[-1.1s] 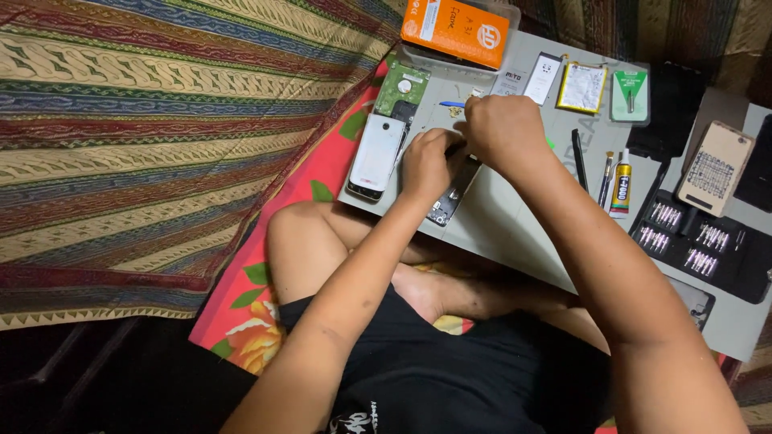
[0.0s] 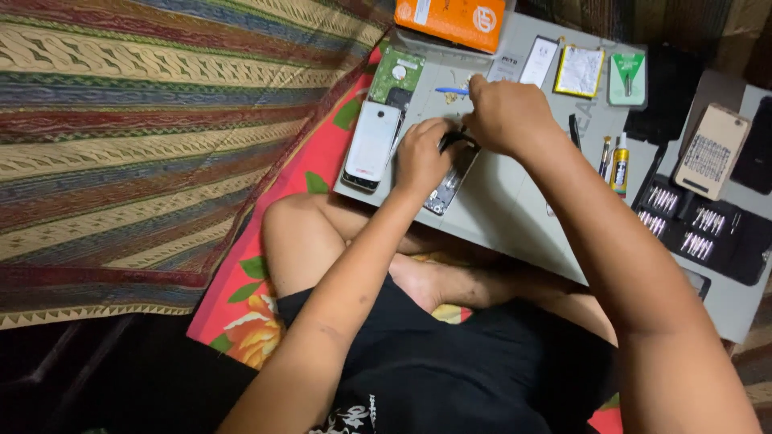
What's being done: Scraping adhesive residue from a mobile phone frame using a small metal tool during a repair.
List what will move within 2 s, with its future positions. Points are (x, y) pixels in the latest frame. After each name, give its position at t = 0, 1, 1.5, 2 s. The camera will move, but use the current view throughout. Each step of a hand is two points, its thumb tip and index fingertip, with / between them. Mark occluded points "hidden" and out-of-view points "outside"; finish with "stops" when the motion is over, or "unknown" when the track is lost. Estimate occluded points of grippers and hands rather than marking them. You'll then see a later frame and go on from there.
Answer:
right hand: (474, 118)/(490, 101) (473, 120)/(483, 105) stops

